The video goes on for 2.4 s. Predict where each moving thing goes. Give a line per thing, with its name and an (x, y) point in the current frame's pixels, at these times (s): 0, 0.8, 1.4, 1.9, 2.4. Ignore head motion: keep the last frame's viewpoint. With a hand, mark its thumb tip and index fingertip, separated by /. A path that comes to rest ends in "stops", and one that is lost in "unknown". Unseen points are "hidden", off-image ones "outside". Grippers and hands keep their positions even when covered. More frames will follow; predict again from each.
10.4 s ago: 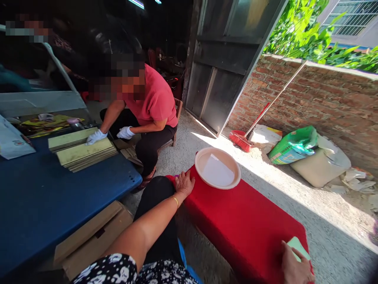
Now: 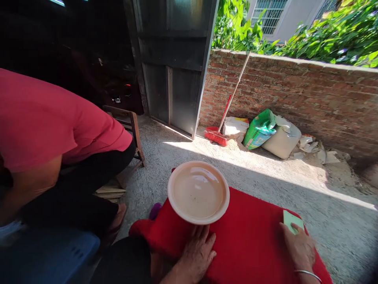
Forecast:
light green scrub brush: (293, 223) (295, 212) (263, 206) (228, 221) (308, 268)
left hand: (214, 253)/(214, 235) (213, 255)/(213, 236) (215, 253)/(216, 235) (213, 251)/(213, 240) (208, 248)/(210, 244)
right hand: (274, 216)/(279, 220) (284, 207)/(291, 212) (257, 209)/(259, 207) (227, 228)/(228, 220) (295, 267)/(294, 266)

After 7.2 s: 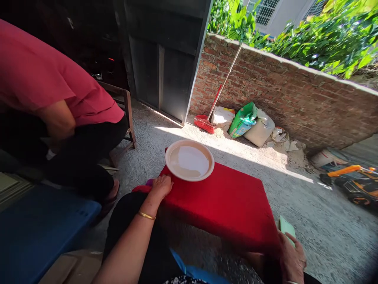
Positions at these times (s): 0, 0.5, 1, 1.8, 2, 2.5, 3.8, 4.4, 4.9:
light green scrub brush: (251, 227) (275, 221) (243, 211) (176, 221) (201, 205) (197, 217) (272, 210) (246, 209) (250, 215)
left hand: (171, 183)/(169, 181) (171, 183)/(169, 182) (172, 183)/(170, 181) (173, 183)/(171, 181) (173, 183)/(172, 182) (184, 194)/(183, 191) (202, 226)/(213, 208) (195, 219)/(206, 207) (195, 220)/(207, 206)

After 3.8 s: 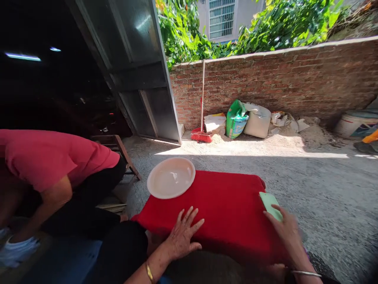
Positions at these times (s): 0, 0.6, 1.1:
light green scrub brush: (271, 206) (243, 213) (248, 219)
left hand: (198, 245)/(204, 220) (193, 238)/(200, 221) (193, 239)/(200, 220)
right hand: (266, 211)/(268, 207) (243, 221)/(242, 213) (244, 226)/(246, 217)

